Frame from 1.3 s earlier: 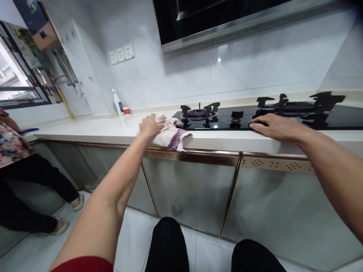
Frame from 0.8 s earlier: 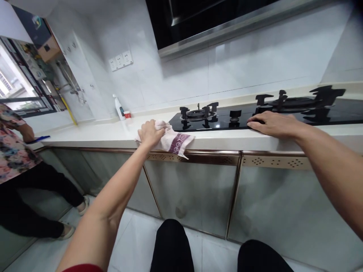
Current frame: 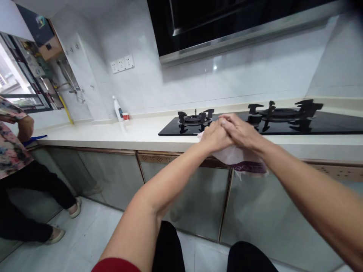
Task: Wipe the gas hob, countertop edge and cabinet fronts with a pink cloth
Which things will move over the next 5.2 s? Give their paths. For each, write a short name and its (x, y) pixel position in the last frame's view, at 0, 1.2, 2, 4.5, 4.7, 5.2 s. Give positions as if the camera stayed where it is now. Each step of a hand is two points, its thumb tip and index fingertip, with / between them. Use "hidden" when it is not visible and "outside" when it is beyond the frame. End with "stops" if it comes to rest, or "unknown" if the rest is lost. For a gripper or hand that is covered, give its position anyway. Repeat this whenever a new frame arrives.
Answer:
pink cloth with purple band: (238, 156) (345, 152) (204, 145) (237, 148) (195, 148) (191, 146)
left hand: (242, 139)/(232, 122) (191, 134)/(186, 130) (186, 132)/(185, 128) (188, 132)/(186, 129) (184, 134)/(185, 130) (185, 133)/(184, 127)

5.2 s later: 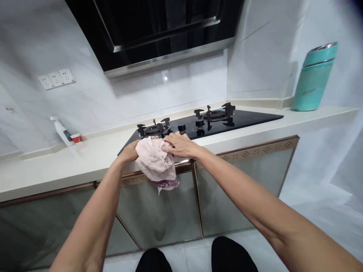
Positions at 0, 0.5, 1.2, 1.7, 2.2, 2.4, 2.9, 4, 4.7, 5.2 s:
pink cloth with purple band: (155, 161) (163, 164) (170, 163) (163, 166) (157, 168) (180, 163) (157, 168) (151, 156) (160, 153) (161, 156)
left hand: (147, 149)/(146, 142) (170, 154)/(168, 142) (169, 165)/(167, 146) unknown
right hand: (163, 148)/(163, 144) (180, 135)/(177, 134) (191, 135)/(188, 135) (190, 137)/(189, 136) (190, 137)/(188, 136) (191, 137)/(189, 136) (191, 137)/(189, 137) (189, 137)/(189, 137) (192, 136)/(189, 136) (192, 136)/(188, 136)

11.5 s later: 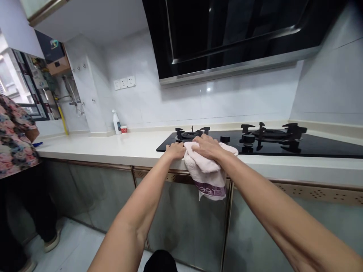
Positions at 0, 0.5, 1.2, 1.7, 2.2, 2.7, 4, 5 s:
pink cloth with purple band: (205, 168) (222, 169) (246, 171) (207, 168) (217, 170) (231, 173) (302, 183) (202, 163)
left hand: (186, 147)/(185, 148) (186, 148)/(186, 147) (186, 148)/(186, 148) (184, 148)/(183, 148) (183, 147)/(184, 148) (184, 147)/(184, 147) (184, 147)/(184, 146) (178, 138)/(181, 138)

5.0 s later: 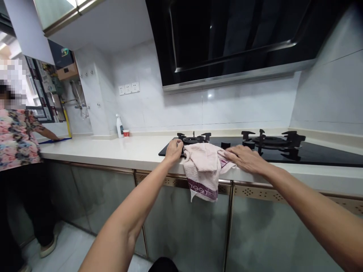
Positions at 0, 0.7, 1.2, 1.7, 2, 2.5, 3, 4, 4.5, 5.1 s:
pink cloth with purple band: (203, 168) (208, 167) (156, 163) (198, 170) (231, 174) (164, 167) (175, 172) (168, 171) (167, 172) (238, 181)
left hand: (180, 143)/(183, 143) (212, 153)/(206, 145) (155, 149)/(151, 145) (206, 154)/(202, 148) (242, 161)/(236, 151) (165, 168)/(162, 150) (180, 173)/(175, 155) (169, 170)/(165, 153) (170, 163)/(163, 153) (255, 178)/(240, 152)
right hand: (223, 150)/(224, 155) (229, 150)/(224, 152) (222, 154)/(222, 157) (225, 148)/(223, 154) (235, 143)/(232, 151) (228, 148)/(229, 157) (227, 146)/(229, 154) (231, 155)/(231, 157) (231, 156)/(231, 158) (238, 147)/(231, 148)

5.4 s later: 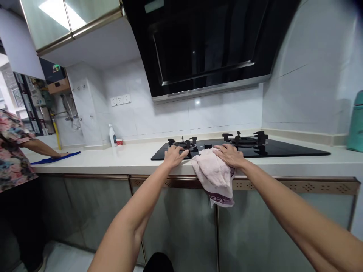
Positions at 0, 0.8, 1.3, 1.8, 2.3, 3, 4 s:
pink cloth with purple band: (214, 174) (231, 177) (242, 179) (207, 182) (283, 177) (211, 175) (209, 173)
left hand: (188, 152)/(184, 152) (189, 160)/(184, 155) (189, 160)/(185, 156) (185, 159)/(184, 156) (185, 159)/(184, 155) (183, 158)/(184, 155) (189, 154)/(183, 150)

